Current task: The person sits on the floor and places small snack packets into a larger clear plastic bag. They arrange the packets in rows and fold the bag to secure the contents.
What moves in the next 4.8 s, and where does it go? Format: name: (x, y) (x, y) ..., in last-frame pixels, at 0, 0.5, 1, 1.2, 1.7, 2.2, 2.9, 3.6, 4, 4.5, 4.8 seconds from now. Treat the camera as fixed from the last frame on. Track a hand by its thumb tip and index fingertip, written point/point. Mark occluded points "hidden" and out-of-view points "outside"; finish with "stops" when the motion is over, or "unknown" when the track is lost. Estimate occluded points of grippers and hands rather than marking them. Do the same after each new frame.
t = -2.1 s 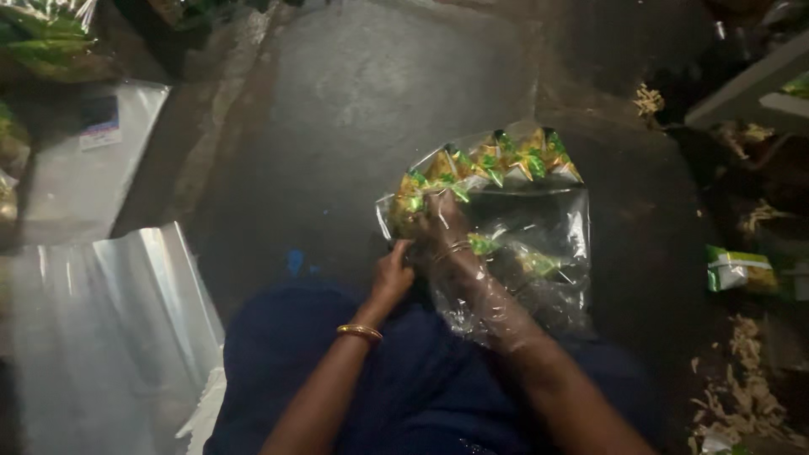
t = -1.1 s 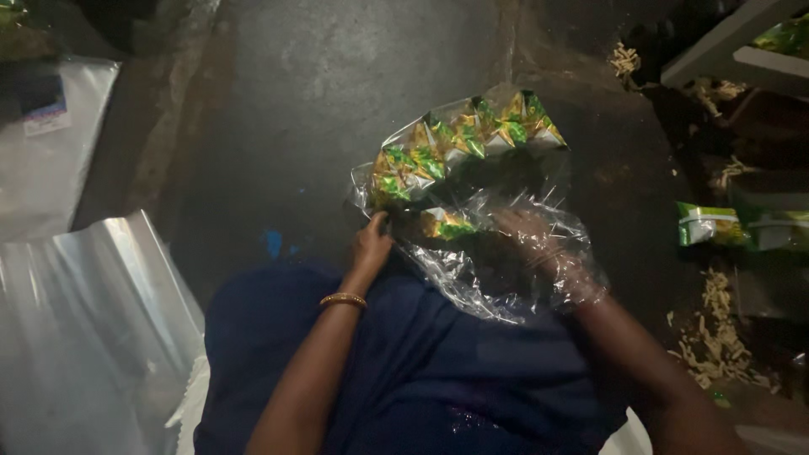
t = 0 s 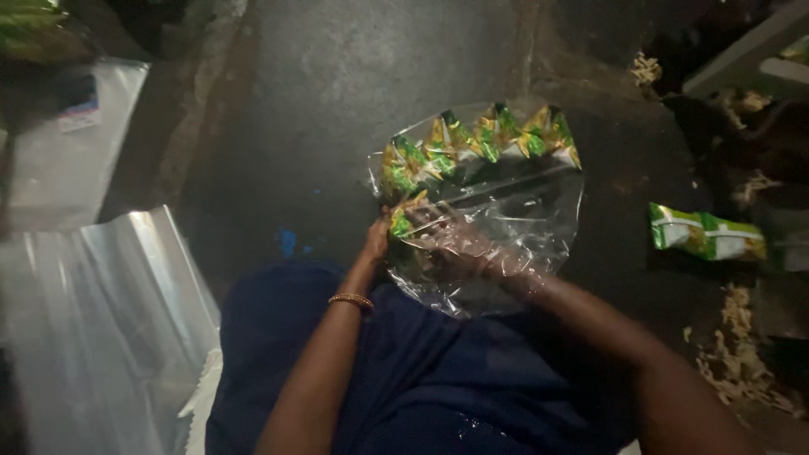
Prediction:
large clear plastic bag: (483, 205) (467, 195) (472, 202) (468, 200) (480, 218) (494, 231) (495, 242) (491, 252) (475, 254) (477, 267) (461, 263)
strip of green and yellow snack packets: (465, 142) (457, 139) (467, 145) (465, 146) (475, 152) (470, 155) (450, 166) (449, 201) (438, 202) (441, 208) (431, 203)
left hand: (384, 205)/(402, 212) (364, 225)/(355, 210) (358, 229)/(352, 209) (351, 222)/(343, 211) (378, 246)/(379, 239) (418, 295)/(421, 287) (434, 348)/(438, 337) (517, 310)/(533, 297) (554, 299)/(583, 258) (566, 312)/(566, 306) (576, 366)/(588, 367)
right hand: (428, 257)/(405, 236) (402, 232)/(399, 190) (391, 221)/(391, 182) (391, 213)/(392, 191) (389, 197)/(404, 178) (411, 255)/(417, 209) (387, 269)/(393, 232) (495, 268)/(530, 246) (495, 261)/(534, 240) (498, 241)/(544, 224) (492, 201)/(542, 191)

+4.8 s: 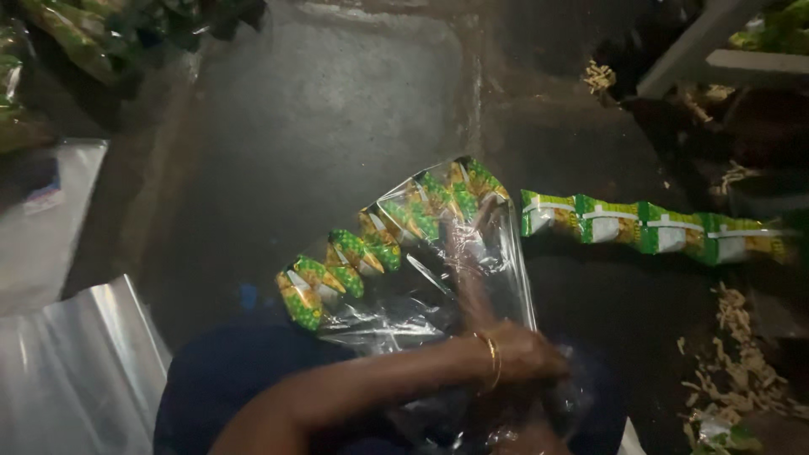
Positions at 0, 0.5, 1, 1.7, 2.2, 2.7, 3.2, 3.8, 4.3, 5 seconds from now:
large clear plastic bag: (423, 288) (414, 266) (407, 228) (402, 221) (400, 228) (401, 208) (397, 211) (393, 212) (401, 214) (406, 221)
strip of green and yellow snack packets: (389, 231) (383, 202) (372, 159) stops
strip of green and yellow snack packets: (670, 231) (670, 231) (670, 231) outside (775, 261) (647, 292) (640, 306) (656, 322) (650, 335) (625, 272)
left hand: (546, 378)/(559, 376) (372, 235)/(366, 210) (363, 186)/(353, 159) (412, 319)/(416, 299) (419, 302)/(413, 268) (398, 267)/(363, 234) (393, 273)/(411, 271) (392, 295)/(395, 291) (408, 284)/(411, 266) (480, 300)/(485, 294)
right hand: (449, 219)/(495, 202) (430, 253)/(445, 233) (508, 348)/(504, 345) (554, 211)/(551, 202) (515, 222)/(510, 218) (450, 324)/(449, 272) (459, 320)/(449, 272) (485, 328)/(505, 265) (410, 309)/(418, 274) (457, 215)/(477, 184)

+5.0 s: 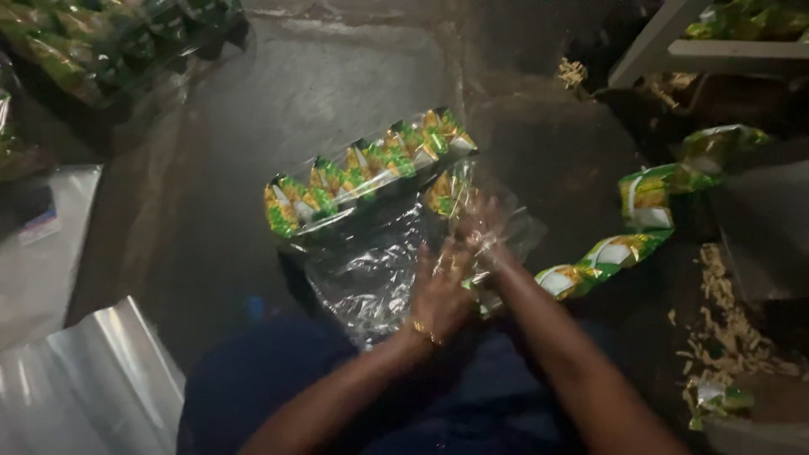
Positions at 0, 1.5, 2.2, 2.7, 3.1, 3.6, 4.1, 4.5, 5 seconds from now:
large clear plastic bag: (398, 227) (394, 199) (400, 195) (392, 184) (400, 191) (399, 183) (404, 180) (409, 174) (405, 171)
strip of green and yellow snack packets: (600, 259) (575, 244) (557, 255) (553, 250) (517, 267) (502, 263) (483, 258) (485, 251) (463, 289)
left hand: (471, 298)/(476, 293) (419, 221)/(417, 209) (429, 255)/(435, 241) (429, 240)/(425, 230) (424, 243)/(423, 236) (382, 254)/(380, 243) (393, 270)/(393, 258) (407, 273)/(401, 251) (404, 267)/(400, 254)
right hand: (448, 221)/(466, 190) (473, 234)/(454, 211) (432, 211)/(439, 199) (531, 283)/(516, 240) (446, 269)/(415, 251) (432, 265)/(425, 226) (419, 251)/(412, 250) (422, 252)/(430, 235) (486, 286)/(464, 269)

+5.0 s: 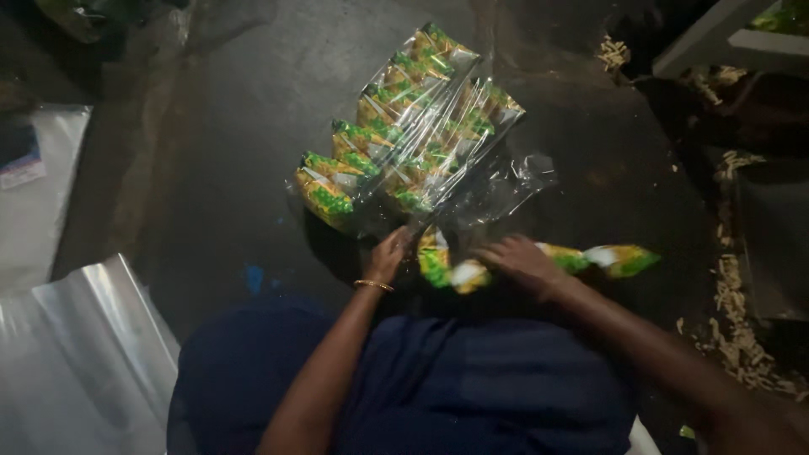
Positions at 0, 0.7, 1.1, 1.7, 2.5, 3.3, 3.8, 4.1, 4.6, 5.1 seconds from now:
large clear plastic bag: (417, 142) (420, 144) (412, 145) (412, 150) (428, 156) (414, 162) (428, 185) (445, 184) (444, 181) (444, 177)
strip of green and yellow snack packets: (470, 272) (425, 224) (415, 217) (404, 204) (416, 185) (418, 166) (421, 177) (436, 176) stops
left hand: (407, 243)/(403, 229) (364, 232)/(360, 229) (368, 225)/(362, 224) (378, 246)/(368, 231) (408, 273)/(404, 261) (534, 194)/(541, 189) (482, 288)/(505, 248) (378, 271)/(334, 214) (380, 236)/(372, 217) (369, 247)/(368, 232)
right hand: (493, 271)/(472, 251) (430, 252)/(425, 211) (426, 248)/(414, 215) (408, 253)/(402, 226) (409, 233)/(412, 220) (476, 185)/(483, 175) (492, 182)/(506, 171) (473, 189)/(485, 172) (391, 262)/(390, 237) (397, 250)/(400, 232)

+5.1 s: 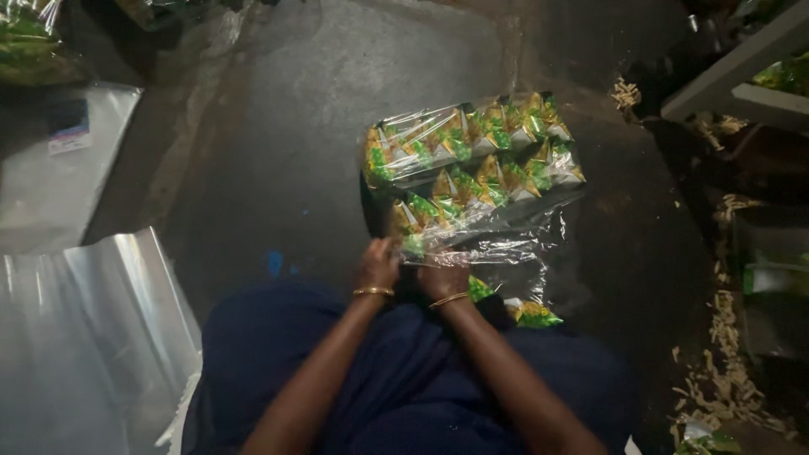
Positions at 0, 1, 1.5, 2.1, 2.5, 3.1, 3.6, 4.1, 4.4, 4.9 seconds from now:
large clear plastic bag: (478, 196) (479, 192) (473, 185) (478, 187) (474, 193) (481, 202) (480, 193) (475, 207) (471, 219) (461, 215)
strip of green and yellow snack packets: (470, 196) (487, 212) (471, 209) (471, 201) (467, 189) (466, 191) (471, 187) (462, 194) (459, 203) (452, 193)
left hand: (397, 256)/(398, 242) (421, 254)/(404, 244) (416, 245)/(399, 242) (403, 246)/(402, 230) (375, 241)/(374, 236) (373, 247)/(371, 240) (389, 264)/(383, 242) (396, 283)/(401, 263) (401, 316)/(407, 288) (390, 321)/(393, 300)
right hand: (426, 262)/(430, 245) (505, 324)/(513, 262) (471, 318)/(447, 305) (432, 291)/(410, 281) (427, 266)/(421, 254) (416, 261)/(424, 238) (404, 233)/(420, 227) (404, 283)/(406, 252) (384, 264)/(396, 235) (367, 255)/(381, 229)

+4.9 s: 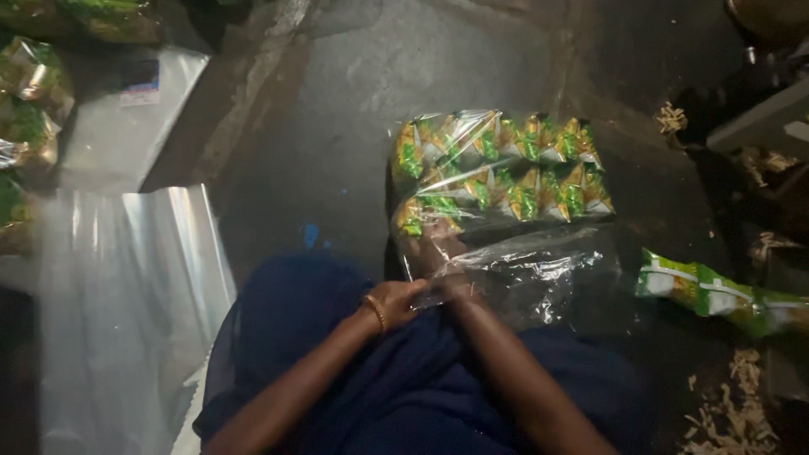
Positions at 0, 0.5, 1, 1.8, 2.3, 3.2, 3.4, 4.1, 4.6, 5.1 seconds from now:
large clear plastic bag: (506, 217) (501, 213) (506, 216) (481, 202) (467, 219) (477, 197) stops
strip of green and yellow snack packets: (499, 196) (502, 185) (502, 191) (475, 188) (468, 196) (467, 184) stops
strip of green and yellow snack packets: (728, 298) (728, 298) (728, 298) (728, 298) outside outside outside outside outside outside
left hand: (421, 308)/(427, 289) (435, 325)/(441, 311) (423, 333)/(445, 326) (422, 244)/(414, 207) (416, 240)/(407, 211) (456, 302)/(470, 287) (458, 288)/(463, 278) (455, 275)/(457, 271) stops
right hand: (409, 242)/(426, 220) (408, 244)/(428, 211) (429, 244)/(447, 233) (373, 247)/(369, 220) (575, 256)/(592, 245) (619, 293)/(624, 265) (613, 295)/(619, 267) (598, 299)/(603, 267) stops

